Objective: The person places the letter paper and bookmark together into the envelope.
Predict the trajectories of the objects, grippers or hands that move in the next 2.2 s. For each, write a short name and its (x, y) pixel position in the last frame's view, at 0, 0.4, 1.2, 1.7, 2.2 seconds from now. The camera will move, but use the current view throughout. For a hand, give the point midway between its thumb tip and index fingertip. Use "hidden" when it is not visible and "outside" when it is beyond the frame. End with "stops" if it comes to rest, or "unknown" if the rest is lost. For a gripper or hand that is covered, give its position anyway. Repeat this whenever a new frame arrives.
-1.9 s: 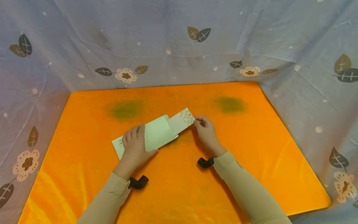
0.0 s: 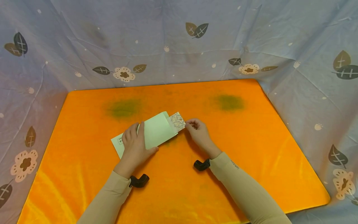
right hand: (186, 124) (184, 125) (182, 126) (180, 127) (179, 128)

